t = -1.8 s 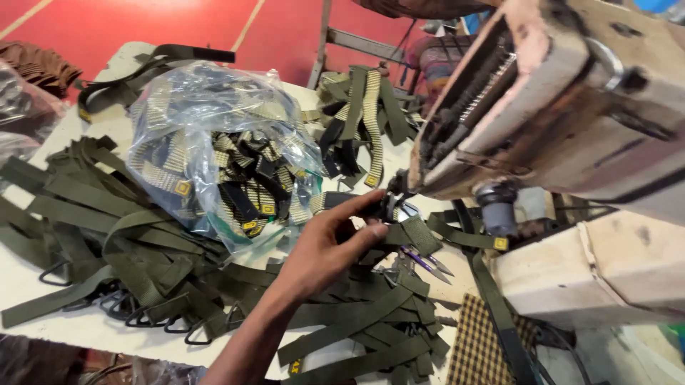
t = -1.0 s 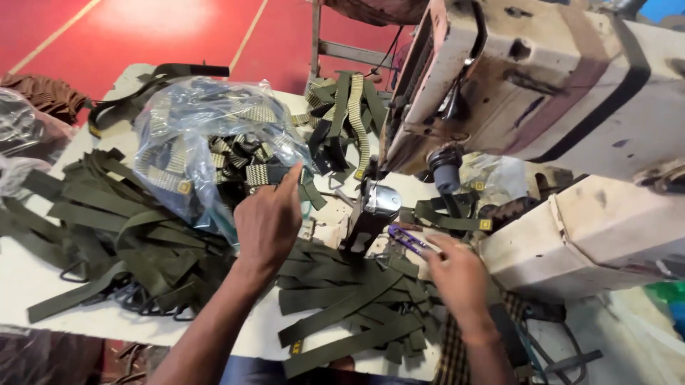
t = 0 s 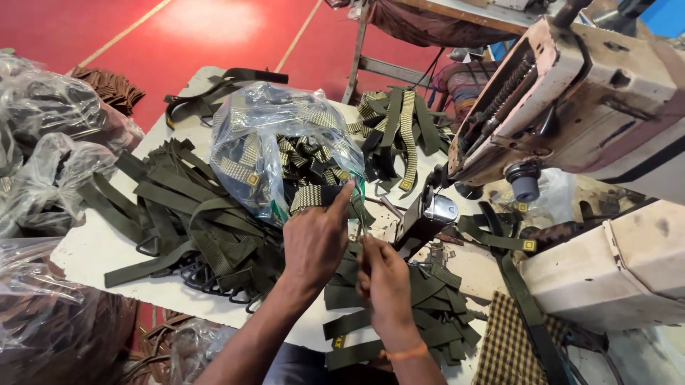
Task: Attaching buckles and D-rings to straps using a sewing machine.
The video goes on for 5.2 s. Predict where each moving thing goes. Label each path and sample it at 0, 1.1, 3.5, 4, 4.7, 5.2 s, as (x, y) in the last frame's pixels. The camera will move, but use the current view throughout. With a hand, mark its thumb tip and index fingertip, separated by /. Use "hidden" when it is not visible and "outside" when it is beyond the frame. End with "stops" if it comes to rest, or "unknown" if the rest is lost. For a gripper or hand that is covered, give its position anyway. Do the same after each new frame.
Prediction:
purple thread snips: (363, 237) (526, 302) (556, 309) (556, 309) (523, 316) (508, 319)
joined checkered and olive strap: (324, 197) (388, 126) stops
left hand: (338, 215)/(347, 181) (449, 160)/(452, 165) (428, 347)/(437, 346) (403, 353)/(411, 328) (376, 315)/(386, 306) (378, 312)/(384, 306)
right hand: (371, 240)/(357, 243) (507, 314)/(524, 306) (405, 360)/(394, 355) outside (421, 354)/(417, 332) (535, 314)/(525, 313)

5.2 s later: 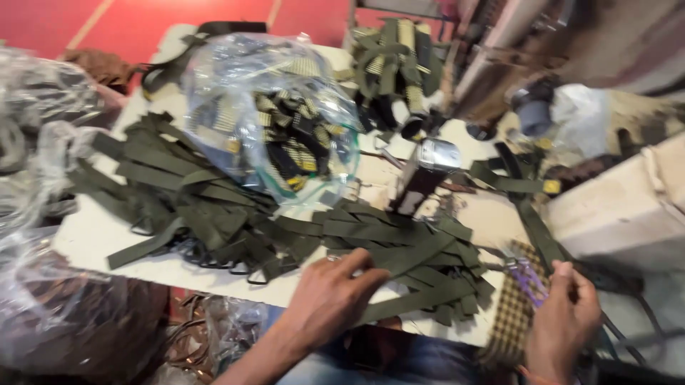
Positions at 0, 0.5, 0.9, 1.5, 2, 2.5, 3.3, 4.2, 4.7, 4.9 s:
purple thread snips: (527, 280) (516, 274) (411, 290) (494, 269) (494, 265) (498, 263) (501, 266) (513, 271) stops
left hand: (376, 280)/(383, 273) (371, 279)/(375, 273) (368, 283)/(375, 269) (383, 247)/(387, 232) (406, 160)/(407, 151) (405, 152)/(407, 139) (405, 155)/(406, 136) stops
right hand: (565, 271)/(554, 269) (518, 281)/(526, 273) (406, 303)/(414, 280) (491, 277)/(505, 266) (494, 274)/(509, 265) (498, 275)/(511, 263) (497, 272)/(511, 261) (505, 272)/(521, 266) (499, 269)/(514, 263) (501, 268)/(515, 263)

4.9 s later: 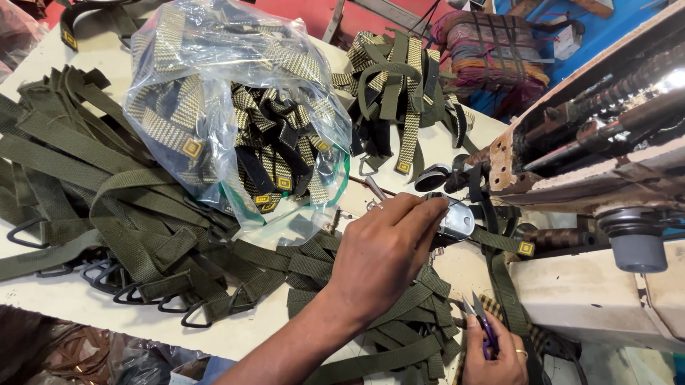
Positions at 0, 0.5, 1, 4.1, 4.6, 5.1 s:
small bunch of olive straps: (401, 326) (401, 326) (401, 326) (401, 326) (384, 323) (393, 318)
left hand: (438, 219)/(439, 198) (437, 226)/(444, 201) (437, 225)/(441, 196) outside (338, 349)/(360, 317) (281, 209)/(306, 192)
right hand: (471, 323)/(484, 318) (498, 265)/(508, 249) (461, 222)/(468, 210) (458, 309)/(458, 283) (471, 334)/(482, 307) (456, 337)/(488, 317)

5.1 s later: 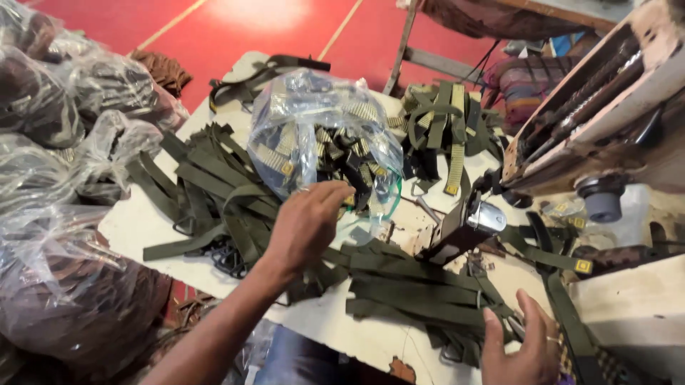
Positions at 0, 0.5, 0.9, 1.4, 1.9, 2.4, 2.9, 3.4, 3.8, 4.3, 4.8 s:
checkered strap with black end: hidden (352, 176) (337, 178) (362, 325) (382, 363) (398, 320) (378, 382) (388, 363) (405, 346) (430, 381) outside
olive strap with D-ring: hidden hidden hidden hidden hidden hidden (432, 282) (471, 294) outside outside outside
left hand: (334, 198)/(352, 186) (341, 160)/(349, 151) (341, 142)/(345, 140) (337, 143)/(352, 136) (374, 363)/(395, 360) (397, 343)/(411, 346) outside (384, 358)/(376, 359) (405, 344)/(406, 342) (427, 369)/(433, 375) outside/(434, 372)
right hand: (487, 318)/(516, 299) (341, 188)/(353, 176) (328, 191)/(334, 186) (384, 367)/(379, 360) outside outside/(392, 379) outside/(390, 379) (480, 318)/(503, 294) outside/(452, 366) outside/(436, 370) outside/(431, 374)

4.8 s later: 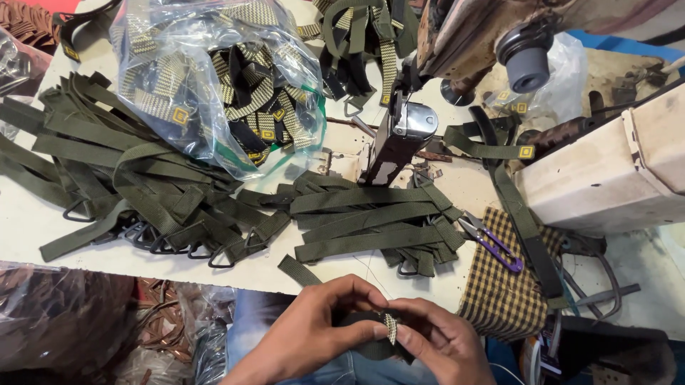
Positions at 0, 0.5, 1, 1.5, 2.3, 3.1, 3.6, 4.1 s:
checkered strap with black end: (390, 327) (393, 328) (390, 327) (396, 318) (393, 311) (383, 121) (384, 114) (368, 114)
olive strap with D-ring: (375, 346) (375, 348) (380, 352) (386, 342) (384, 337) (371, 163) (371, 155) (376, 146)
left hand: (379, 334)/(383, 311) (381, 328)/(382, 321) (382, 328)/(381, 331) (386, 328)/(392, 313) (380, 318)/(385, 303) (368, 118)/(363, 138) (366, 110)/(365, 129) (359, 110)/(371, 124)
right hand: (401, 339)/(388, 309) (399, 336)/(388, 316) (404, 339)/(395, 320) (402, 336)/(396, 316) (401, 330)/(396, 313) (401, 141)/(396, 119) (401, 132)/(399, 113) (404, 147)/(444, 109)

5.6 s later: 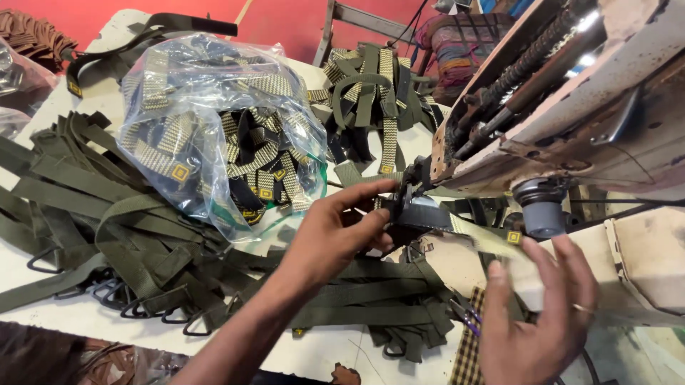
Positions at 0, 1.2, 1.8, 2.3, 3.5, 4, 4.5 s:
checkered strap with black end: (426, 217) (422, 199) (390, 182) (392, 176) (372, 195) (365, 118) (363, 183)
olive strap with D-ring: (359, 184) (376, 198) (368, 214) (374, 220) (403, 231) (311, 173) (311, 210)
left hand: (384, 218)/(396, 180) (372, 196)/(385, 182) (380, 246)/(381, 204) (376, 179)/(375, 149) (388, 210)/(397, 182) (393, 142)/(405, 124) (240, 192)/(254, 178)
right hand: (487, 276)/(513, 251) (433, 245)/(440, 216) (412, 173)/(402, 154) (407, 168)/(405, 150) unknown

